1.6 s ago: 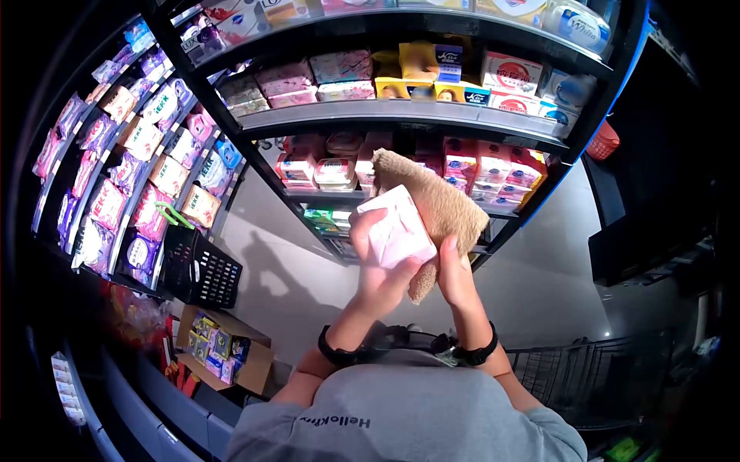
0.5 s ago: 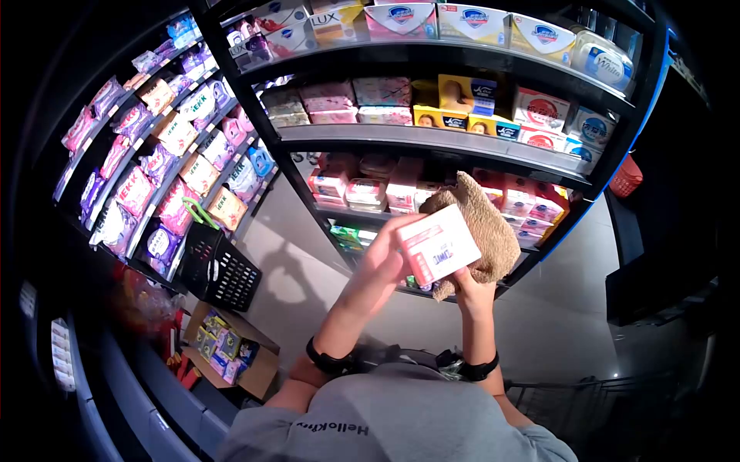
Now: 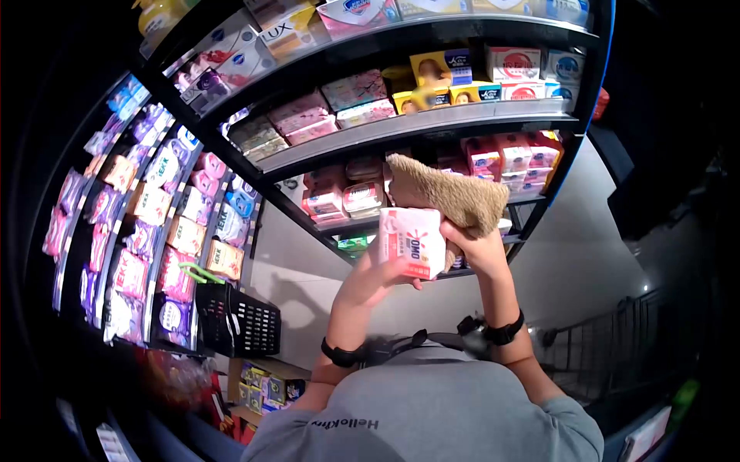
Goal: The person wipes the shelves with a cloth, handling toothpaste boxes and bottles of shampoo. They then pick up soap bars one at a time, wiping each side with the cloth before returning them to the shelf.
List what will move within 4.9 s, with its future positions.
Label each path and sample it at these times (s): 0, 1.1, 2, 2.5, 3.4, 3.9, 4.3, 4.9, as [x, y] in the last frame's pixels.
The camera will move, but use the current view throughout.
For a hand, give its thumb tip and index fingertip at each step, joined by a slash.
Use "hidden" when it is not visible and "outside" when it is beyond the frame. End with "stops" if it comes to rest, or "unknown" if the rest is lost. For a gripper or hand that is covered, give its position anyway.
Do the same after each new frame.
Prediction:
tan cleaning cloth: [449, 196] [355, 220] [355, 221] [339, 239] [372, 236] [361, 244] [412, 233] [427, 248]
pink OMO soap pack: [410, 243] [319, 250] [305, 252] [300, 256] [309, 247] [303, 239] [362, 239] [374, 243]
left hand: [405, 259]/[415, 226] [331, 258]/[295, 234] [306, 278]/[291, 230] [321, 276]/[274, 220] [294, 251]/[292, 217] [309, 252]/[277, 220] [368, 272]/[329, 224] [385, 275]/[349, 229]
right hand: [437, 225]/[444, 192] [337, 266]/[345, 230] [330, 277]/[343, 226] [328, 269]/[330, 225] [345, 265]/[351, 236] [342, 269]/[343, 232] [390, 245]/[394, 232] [399, 251]/[409, 239]

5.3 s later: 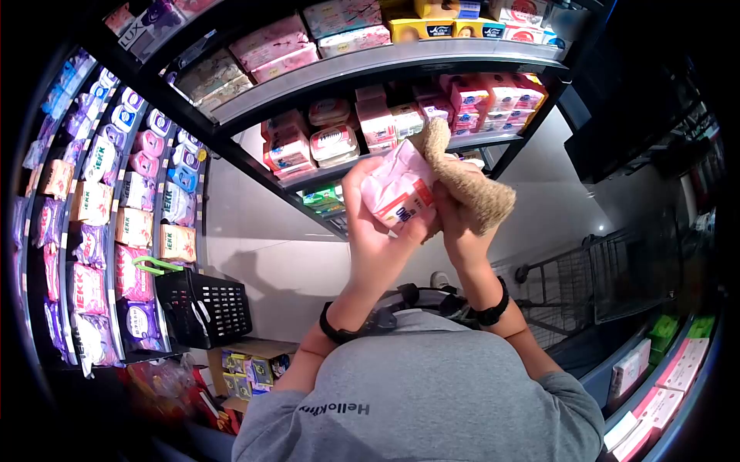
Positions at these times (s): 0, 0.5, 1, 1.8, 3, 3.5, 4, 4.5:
tan cleaning cloth: [467, 185] [444, 199] [437, 204] [439, 171] [390, 157] [359, 182] [395, 180] [468, 173]
pink OMO soap pack: [399, 188] [382, 203] [372, 202] [380, 160] [356, 163] [330, 194] [360, 184] [402, 159]
left hand: [432, 212]/[384, 157] [410, 208]/[358, 175] [395, 207]/[333, 176] [394, 184]/[355, 144] [398, 182]/[362, 152] [372, 198]/[342, 182] [398, 205]/[371, 173] [423, 185]/[402, 161]
right hand: [437, 184]/[442, 165] [419, 200]/[432, 183] [411, 208]/[417, 192] [428, 159]/[422, 154] [387, 182]/[380, 154] [364, 205]/[355, 182] [388, 200]/[390, 173] [452, 171]/[449, 158]

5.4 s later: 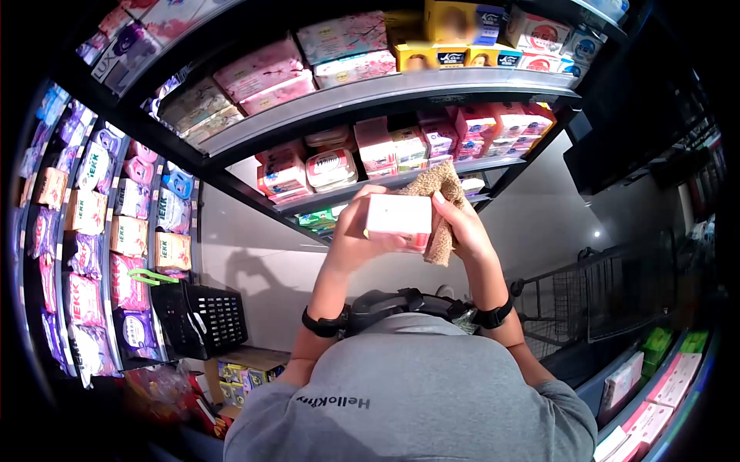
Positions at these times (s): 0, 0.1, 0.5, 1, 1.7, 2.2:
tan cleaning cloth: [439, 208] [442, 207] [467, 201] [462, 210] [422, 232] [416, 264]
pink OMO soap pack: [399, 221] [395, 213] [367, 141] [376, 136] [362, 137] [362, 137]
pink and white soap pack: [282, 174] [282, 174] [282, 174] [282, 174] [287, 179] [288, 209]
left hand: [406, 241]/[395, 201] [398, 230]/[393, 195] [369, 143]/[353, 132] [377, 134]/[360, 118] [289, 191]/[278, 172] [293, 226]/[264, 194]
right hand: [437, 188]/[421, 180] [449, 183]/[434, 175] [494, 173]/[481, 166] [476, 190]/[466, 187] [435, 217]/[428, 213] [432, 253]/[427, 247]

